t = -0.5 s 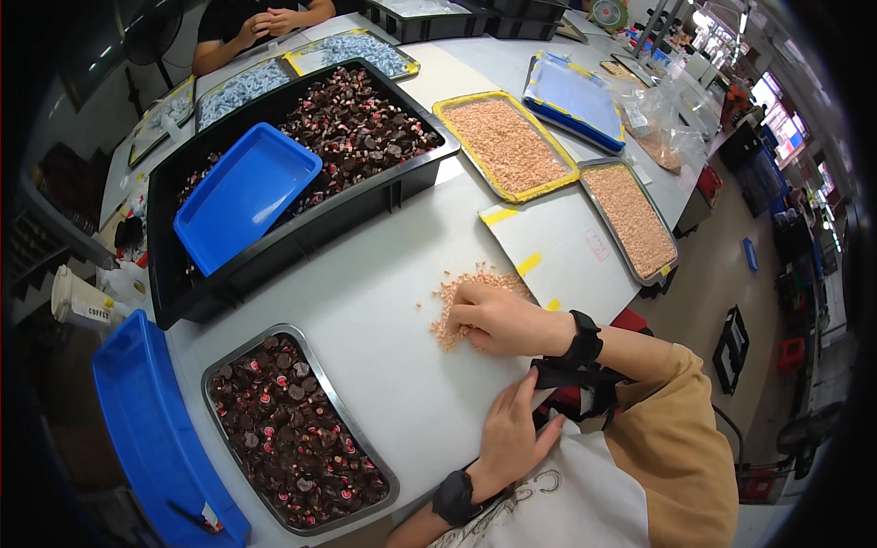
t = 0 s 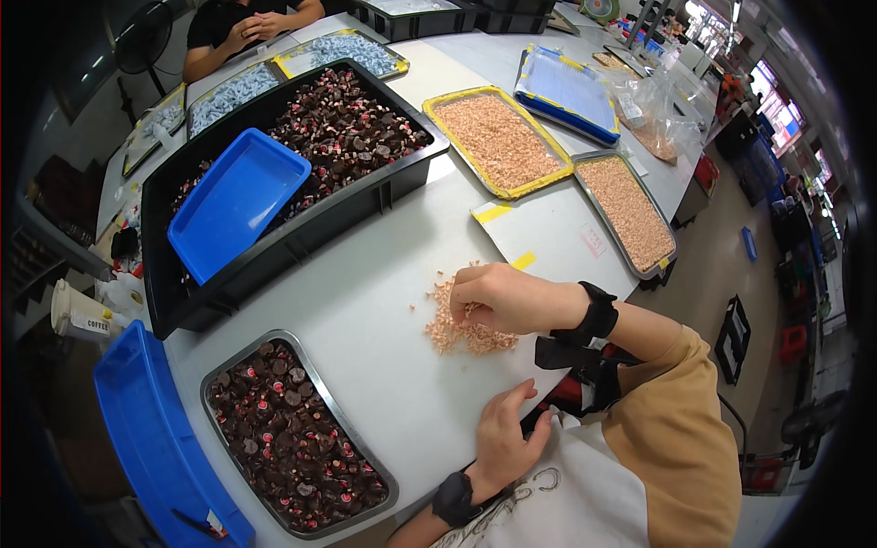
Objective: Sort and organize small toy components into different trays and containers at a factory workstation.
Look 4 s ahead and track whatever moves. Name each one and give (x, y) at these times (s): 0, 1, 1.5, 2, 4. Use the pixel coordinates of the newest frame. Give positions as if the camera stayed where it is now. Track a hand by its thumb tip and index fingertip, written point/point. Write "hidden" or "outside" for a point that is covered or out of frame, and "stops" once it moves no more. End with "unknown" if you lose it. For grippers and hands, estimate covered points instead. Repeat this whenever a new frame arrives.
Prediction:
clear plastic bag of peach parts: (654, 115) (654, 115) (654, 115) (654, 115) (670, 157)
pinch of small peach parts: (469, 312) (515, 141) hidden hidden hidden
left hand: (547, 413)/(525, 380) (547, 417)/(545, 398) (538, 421)/(537, 401) (530, 415)/(529, 380) (523, 413)/(535, 385)
right hand: (473, 318)/(465, 318) (509, 142)/(507, 137) (587, 155)/(582, 140) (693, 148)/(696, 142) (686, 162)/(684, 153)

